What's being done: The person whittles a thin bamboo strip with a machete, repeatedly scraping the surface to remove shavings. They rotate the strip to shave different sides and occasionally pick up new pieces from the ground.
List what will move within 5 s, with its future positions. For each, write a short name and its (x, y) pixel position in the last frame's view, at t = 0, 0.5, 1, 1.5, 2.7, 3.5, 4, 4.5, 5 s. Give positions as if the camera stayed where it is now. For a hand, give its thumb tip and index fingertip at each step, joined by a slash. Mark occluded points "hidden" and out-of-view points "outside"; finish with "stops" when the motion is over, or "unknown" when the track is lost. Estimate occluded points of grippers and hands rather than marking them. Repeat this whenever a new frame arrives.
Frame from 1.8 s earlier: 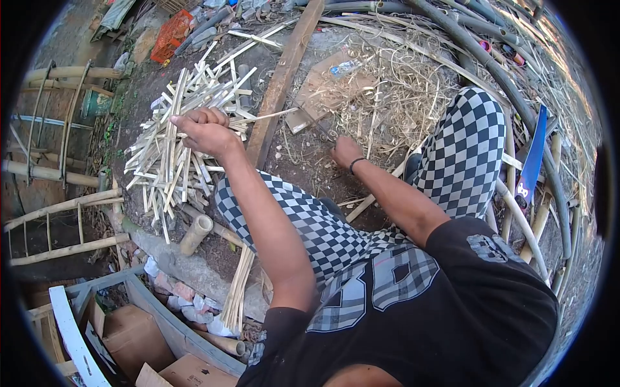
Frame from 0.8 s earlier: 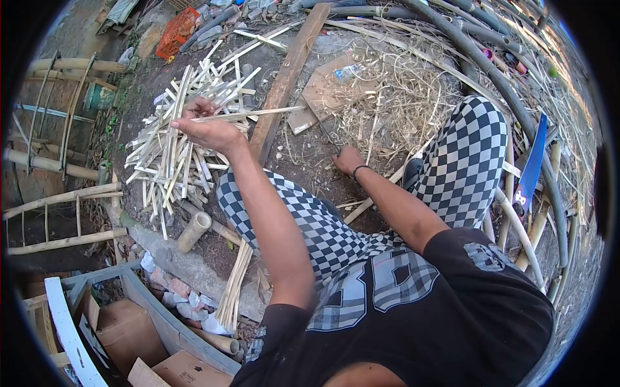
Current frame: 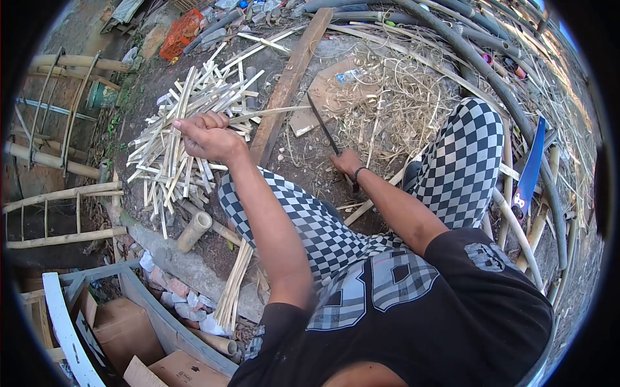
dark-bladed machete: (328, 136) (309, 127) (287, 112) (294, 114) (308, 127) (283, 116) (330, 134) (260, 102) (261, 101)
thin bamboo strip: (244, 116) (240, 115) (254, 114) (252, 116) (251, 116) (252, 114) (249, 116) (264, 107) (262, 106)
left hand: (171, 119)/(202, 133) (178, 107)/(207, 124) (189, 103)/(219, 123) (183, 110)/(210, 128) (180, 113)/(206, 128) (180, 110)/(207, 126) (172, 122)/(209, 126) (202, 90)/(231, 107) (197, 96)/(225, 103)
right hand: (329, 155)/(339, 157) (312, 145)/(320, 146) (294, 137)/(298, 137) (298, 136)/(303, 133) (312, 142)/(318, 141) (308, 141)/(313, 139) (332, 152)/(341, 155) (282, 131)/(289, 131) (287, 129)/(291, 130)

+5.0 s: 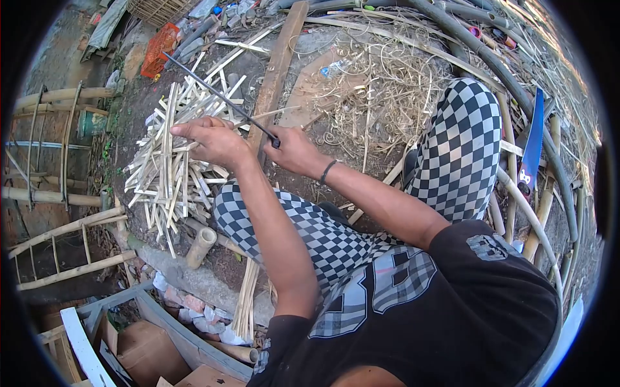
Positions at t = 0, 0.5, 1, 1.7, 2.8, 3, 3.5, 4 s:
dark-bladed machete: (241, 113) (256, 115) (266, 119) (276, 122) (321, 133) (302, 126) (277, 119) (287, 122)
thin bamboo strip: (240, 122) (240, 125) (234, 129) (235, 130) (236, 131) stops
left hand: (171, 126)/(203, 124) (166, 128)/(198, 126) (161, 137)/(191, 135) (164, 136)/(192, 135) (167, 132)/(195, 145) (172, 125)/(200, 142) (166, 156)/(199, 148) (164, 162)/(195, 157)
right hand: (273, 139)/(278, 138) (284, 141)/(288, 138) (286, 143)/(294, 140) (295, 141)/(301, 138) (326, 154)/(334, 152) (308, 147)/(316, 146) (287, 145)/(294, 144) (296, 146)/(303, 144)

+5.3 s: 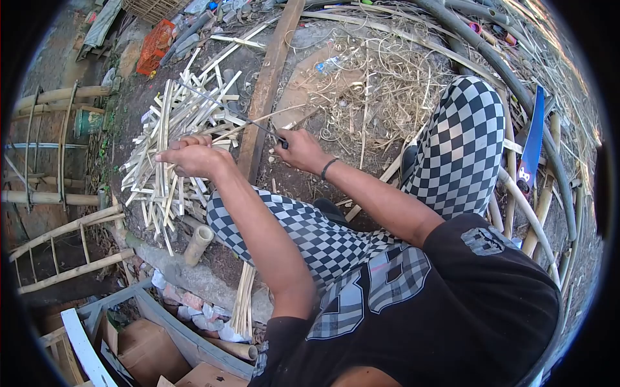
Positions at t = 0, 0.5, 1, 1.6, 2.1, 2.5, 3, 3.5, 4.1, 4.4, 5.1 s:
dark-bladed machete: (251, 121) (270, 124) (284, 120) (319, 124) (318, 126) (316, 127) (259, 120) (245, 122) (240, 120) (276, 117) (290, 118)
thin bamboo strip: (232, 130) (230, 132) (225, 130) (224, 122) (223, 121) (233, 118) (234, 124) (235, 128) (232, 124) (230, 130) (226, 135)
left hand: (153, 159)/(184, 151) (152, 164)/(183, 155) (152, 151)/(182, 150) (150, 145)/(183, 134) (148, 148)/(180, 129) (155, 136)/(184, 122) (162, 139)/(195, 140) (160, 151)/(196, 144) (158, 147)/(194, 142) (153, 161)/(189, 152) (148, 162)/(184, 155)
right hand: (283, 143)/(287, 139) (295, 144)/(302, 141) (297, 141)/(304, 137) (319, 141)/(326, 136) (319, 140)/(324, 139) (314, 139)/(318, 137) (281, 139)/(287, 137) (269, 147)/(273, 138) (274, 143)/(277, 136) (293, 136)/(296, 132) (302, 136)/(303, 133)

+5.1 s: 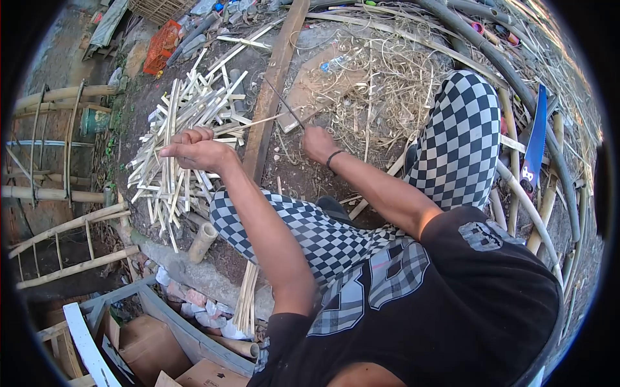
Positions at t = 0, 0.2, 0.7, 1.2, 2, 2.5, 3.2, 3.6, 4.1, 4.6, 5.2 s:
dark-bladed machete: (294, 116) (269, 118) (278, 118) (289, 124) (261, 121) (252, 123) (275, 115) (252, 120) (259, 120) (237, 121) (245, 114)
thin bamboo strip: (231, 130) (230, 127) (228, 128) (224, 130) (222, 132) (228, 131) (219, 133) (226, 133) (225, 129) (226, 118) (232, 118)
left hand: (155, 154)/(190, 148) (153, 149)/(188, 143) (152, 151)/(188, 143) (150, 154)/(186, 146) (151, 151)/(183, 146) (151, 156)/(186, 152) (148, 158)/(182, 152) (147, 163)/(180, 156) (147, 163)/(177, 147) (155, 136)/(184, 126) (161, 129)/(193, 130)
right hand: (306, 134)/(308, 131) (295, 139)/(297, 134) (300, 137)/(303, 134) (306, 143)/(310, 138) (281, 140)/(284, 136) (277, 143)/(280, 139) (287, 133)/(290, 133) (283, 137)/(284, 134) (279, 138)/(283, 137) (262, 143)/(267, 140) (271, 138)/(274, 135)

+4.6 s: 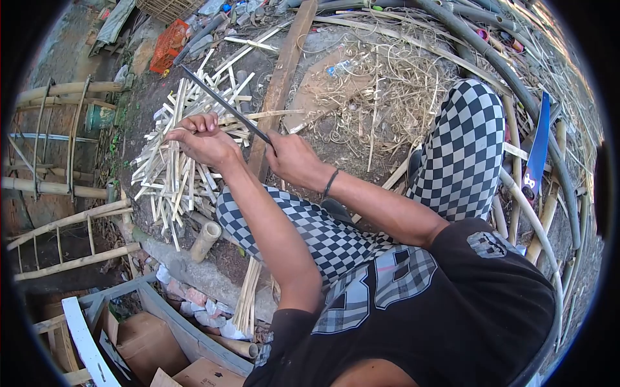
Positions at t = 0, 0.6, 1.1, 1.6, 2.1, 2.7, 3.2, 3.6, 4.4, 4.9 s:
dark-bladed machete: (246, 123) (253, 116) (286, 120) (308, 127) (318, 121) (301, 118) (302, 118) (314, 121) (302, 123) (276, 107)
thin bamboo strip: (235, 119) (242, 119) (237, 125) (230, 126) (237, 125) (243, 129) (243, 128) (244, 126) (244, 123) (250, 120)
left hand: (164, 135)/(193, 126) (171, 128)/(202, 130) (166, 139)/(199, 139) (162, 139)/(194, 139) (164, 143)/(196, 143) (169, 142)/(202, 140) (170, 138)/(204, 138) (170, 133)/(206, 135) (172, 126)/(205, 131) (184, 109)/(212, 130)
right hand: (270, 145)/(274, 142) (278, 140)/(282, 138) (295, 136)/(299, 135) (310, 138)/(315, 138) (323, 136)/(326, 136) (310, 134)/(311, 131) (313, 134)/(314, 128) (325, 135)/(326, 132) (324, 144)/(325, 139) (299, 131)/(302, 128)

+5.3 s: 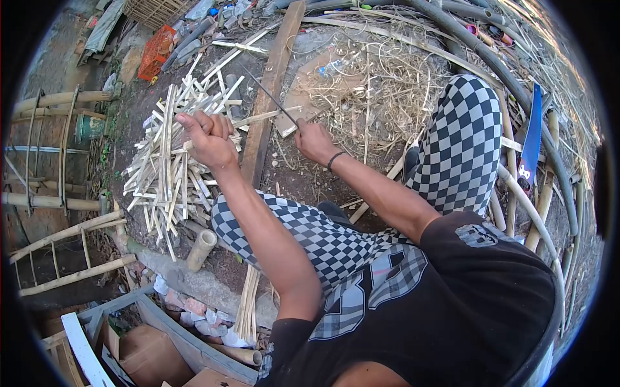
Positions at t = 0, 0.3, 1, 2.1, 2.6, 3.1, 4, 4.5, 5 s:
dark-bladed machete: (285, 112) (309, 121) (287, 117) (292, 117) (290, 116) (300, 121) (292, 122) (287, 124) (297, 127)
thin bamboo strip: (242, 122) (238, 126) (239, 124) (239, 128) (237, 127) (236, 128) (240, 126) (233, 135) (228, 136)
left hand: (174, 114)/(204, 135) (172, 119)/(202, 139) (171, 117)/(200, 138) (181, 114)/(201, 143) (180, 113)/(201, 141) (175, 117)/(198, 141) (164, 141)/(199, 140) (156, 150)/(191, 149) (151, 154)/(188, 149)
right hand: (301, 131)/(305, 128) (314, 137)/(315, 129) (306, 135)/(309, 133) (311, 134)/(312, 130) (305, 132)/(307, 130) (316, 140)/(317, 137) (303, 137)/(306, 135) (298, 141)/(300, 139) (309, 144)/(309, 143)

